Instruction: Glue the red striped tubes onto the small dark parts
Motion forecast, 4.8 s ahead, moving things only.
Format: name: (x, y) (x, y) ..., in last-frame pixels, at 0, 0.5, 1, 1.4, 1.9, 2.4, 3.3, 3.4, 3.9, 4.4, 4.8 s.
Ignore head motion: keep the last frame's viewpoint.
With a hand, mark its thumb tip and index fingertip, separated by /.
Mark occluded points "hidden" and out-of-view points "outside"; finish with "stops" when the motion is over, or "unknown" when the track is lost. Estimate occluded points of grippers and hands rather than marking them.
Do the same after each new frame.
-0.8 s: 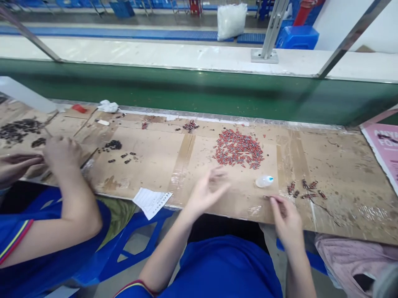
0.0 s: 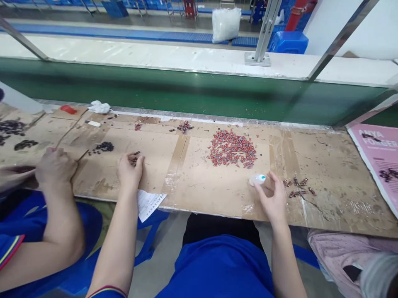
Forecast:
small glue bottle with blue nozzle: (257, 180) (256, 183) (259, 184) (263, 191) (247, 192) (245, 191) (244, 192) (244, 192) (249, 192) (251, 186) (254, 192)
small dark part: hidden hidden (211, 181) (221, 188) stops
right hand: (255, 183)/(266, 172) (246, 185)/(251, 181) (250, 189)/(255, 180) (260, 190)/(257, 186) (242, 190)/(242, 192) (240, 190)/(239, 192) (240, 190)/(239, 192) (240, 190)/(239, 192) (246, 189)/(244, 190) (244, 188)/(259, 186) (250, 206)/(270, 196)

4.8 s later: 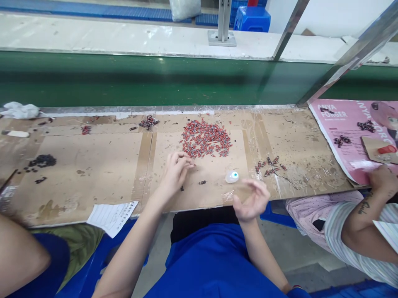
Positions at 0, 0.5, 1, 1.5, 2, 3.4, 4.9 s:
small glue bottle with blue nozzle: (232, 177) (232, 177) (232, 177) (232, 177) (232, 177) (231, 169) (217, 171)
red striped tube: (188, 162) (206, 188) (207, 182) (206, 182) (207, 185) hidden hidden
left hand: (190, 164)/(193, 166) (202, 184)/(204, 180) (201, 182)/(203, 183) (203, 186)/(204, 184) (204, 190)/(206, 189) (196, 177)/(198, 178) (194, 179)/(196, 178)
right hand: (229, 190)/(247, 177) (206, 189)/(207, 187) (207, 182)/(206, 181) (207, 184)/(206, 182) (205, 189)/(207, 184) (230, 172)/(230, 169) (217, 170)/(218, 174)

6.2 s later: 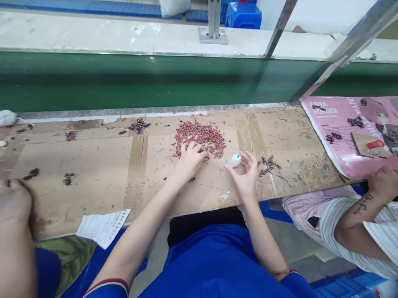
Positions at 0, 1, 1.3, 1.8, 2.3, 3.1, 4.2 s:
small glue bottle with blue nozzle: (234, 161) (233, 160) (233, 160) (233, 160) (233, 160) (233, 160) (237, 172)
small dark part: (192, 180) (194, 180) (197, 179) (199, 183) (200, 185) (225, 179) hidden
small dark part: hidden hidden hidden hidden hidden (176, 192) (204, 184)
red striped tube: hidden (198, 176) (198, 178) (199, 182) (200, 185) (227, 179) hidden
left hand: (206, 156)/(207, 159) (190, 179)/(193, 179) (193, 183)/(195, 181) (197, 187)/(197, 185) (198, 190)/(200, 189) (212, 187)/(210, 176) (202, 184)/(204, 182)
right hand: (226, 166)/(244, 154) (198, 177)/(198, 178) (197, 178)/(199, 179) (198, 183)/(201, 183) (202, 186)/(200, 186) (230, 179)/(228, 177) (233, 172)/(235, 170)

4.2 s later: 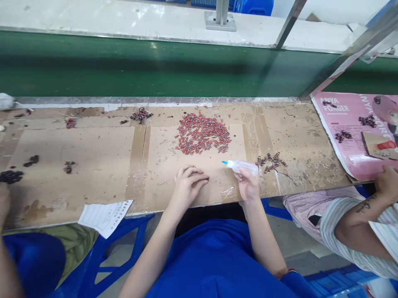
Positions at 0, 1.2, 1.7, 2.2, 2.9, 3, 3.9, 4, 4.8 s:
small glue bottle with blue nozzle: (243, 168) (227, 175) (227, 175) (228, 175) (247, 168) stops
left hand: (205, 179)/(207, 177) (202, 181)/(204, 179) (202, 180)/(204, 178) (202, 180)/(204, 179) (196, 153)/(198, 155) (198, 150)/(200, 153) (209, 174)/(211, 175) (205, 176)/(207, 174) (206, 181)/(208, 182)
right hand: (238, 168)/(239, 166) (223, 172)/(223, 176) (222, 172)/(222, 175) (224, 172)/(224, 176) (234, 163)/(247, 161) (230, 164)/(246, 157) (213, 172)/(212, 172) (215, 172)/(213, 172) (211, 182)/(210, 182)

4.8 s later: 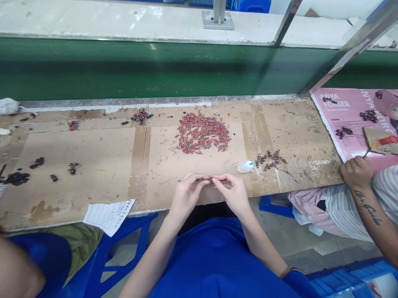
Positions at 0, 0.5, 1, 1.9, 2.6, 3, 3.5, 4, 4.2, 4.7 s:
small glue bottle with blue nozzle: (246, 166) (246, 166) (246, 166) (244, 164) (236, 167) (227, 172) stops
small dark part: hidden hidden (180, 184) (186, 182) (202, 173) stops
left hand: (207, 179)/(209, 181) (210, 185)/(209, 182) (214, 185)/(212, 186) (179, 183)/(188, 183) (201, 176)/(204, 174) (201, 175)/(201, 172) stops
right hand: (211, 180)/(210, 180) (212, 182)/(210, 182) (215, 182)/(214, 180) (240, 172)/(244, 167) (235, 163)/(232, 163) (221, 169)/(223, 172) stops

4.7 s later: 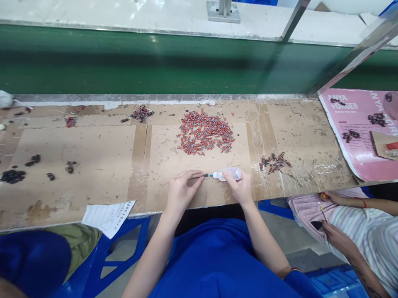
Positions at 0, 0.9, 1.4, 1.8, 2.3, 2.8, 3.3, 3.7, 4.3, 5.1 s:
small glue bottle with blue nozzle: (228, 175) (239, 159) stops
small dark part: (206, 175) (203, 175) (204, 175) (204, 175) (208, 177) (211, 181) (211, 184) (211, 181) (213, 184) (225, 182)
red striped tube: hidden hidden (215, 177) (217, 176) (210, 176) (212, 181) (212, 184) (212, 181) (214, 184) (226, 182)
left hand: (203, 177)/(202, 175) (197, 153)/(199, 154) (208, 179)/(212, 179) (204, 177)/(205, 174) (207, 181)/(209, 179) (209, 185)/(211, 183) (211, 187)/(212, 186) (211, 186)/(213, 184) (211, 188)/(212, 185) (219, 186)/(214, 169)
right hand: (224, 172)/(224, 177) (231, 165)/(241, 152) (213, 181)/(213, 176) (219, 176)/(216, 177) (213, 178)/(209, 178) (211, 182)/(210, 181) (213, 184)/(210, 184) (214, 183)/(211, 182) (217, 186)/(212, 186) (231, 183)/(227, 183)

